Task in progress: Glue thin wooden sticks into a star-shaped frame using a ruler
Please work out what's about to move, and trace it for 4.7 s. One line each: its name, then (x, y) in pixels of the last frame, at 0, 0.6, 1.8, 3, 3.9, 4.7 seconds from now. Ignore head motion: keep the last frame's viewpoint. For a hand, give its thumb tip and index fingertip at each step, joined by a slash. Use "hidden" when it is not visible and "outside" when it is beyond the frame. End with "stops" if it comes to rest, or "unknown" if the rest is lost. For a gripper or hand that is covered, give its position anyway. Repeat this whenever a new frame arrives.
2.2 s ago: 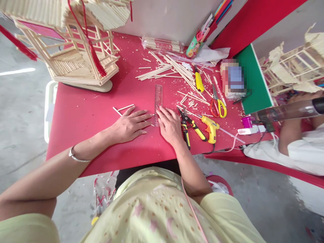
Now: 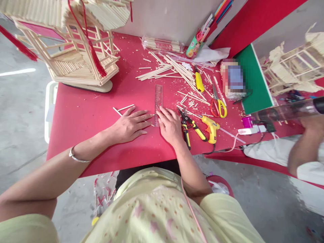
clear plastic ruler: (159, 106) (159, 106) (166, 118) (161, 129) stops
right hand: (160, 119)/(155, 111) (161, 119)/(155, 111) (157, 134)/(159, 123) (159, 139)/(156, 132) (159, 139)/(156, 130) (159, 137)/(158, 129)

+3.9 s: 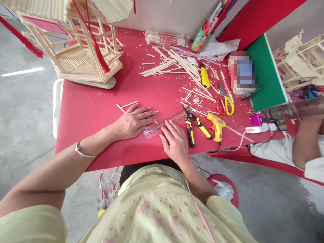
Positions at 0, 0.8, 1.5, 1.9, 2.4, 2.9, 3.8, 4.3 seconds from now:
clear plastic ruler: (165, 125) (166, 125) (166, 122) (166, 122) (168, 122) (173, 116) stops
black and yellow pliers: (193, 122) (193, 122) (193, 122) (193, 122) (205, 117) (207, 117) (203, 120) (203, 120)
yellow hot glue gun: (217, 124) (217, 124) (217, 124) (217, 124) (223, 123) stops
right hand: (162, 136)/(159, 127) (163, 134)/(162, 126) (166, 130)/(162, 124) (165, 130)/(163, 123) (182, 117)/(181, 112) (179, 112)/(184, 102) (190, 132)/(196, 122) (164, 132)/(162, 125)

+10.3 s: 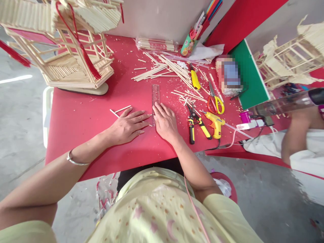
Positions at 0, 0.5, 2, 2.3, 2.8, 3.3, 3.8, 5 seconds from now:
clear plastic ruler: (156, 106) (156, 106) (156, 106) (156, 106) (156, 106) (156, 106) (156, 106) (165, 103)
right hand: (156, 117)/(152, 106) (157, 117)/(151, 106) (156, 117)/(151, 106) (157, 117)/(152, 106) (157, 116)/(152, 104) (157, 116)/(154, 104) (162, 115)/(158, 100) (164, 105)/(164, 91)

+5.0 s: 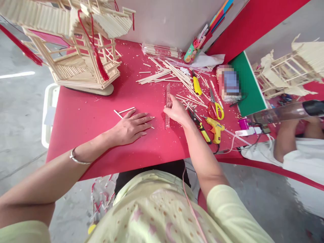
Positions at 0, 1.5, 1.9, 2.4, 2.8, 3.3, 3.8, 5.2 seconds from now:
clear plastic ruler: (168, 106) (163, 102) (161, 101) (160, 98) (152, 113) (163, 101) (162, 116) (161, 109)
left hand: (146, 133)/(153, 127) (149, 127)/(150, 121) (147, 119)/(143, 124) (148, 121)/(143, 127) (144, 120)/(135, 112) (149, 119)/(140, 117) (142, 122)/(141, 121) (148, 130)/(151, 126)
right hand: (166, 109)/(167, 94) (161, 90)/(160, 100) (163, 91)/(159, 101) (161, 93)/(156, 95) (159, 111)/(151, 103) (168, 99)/(161, 106) (167, 112)/(167, 112) (159, 126)/(155, 115)

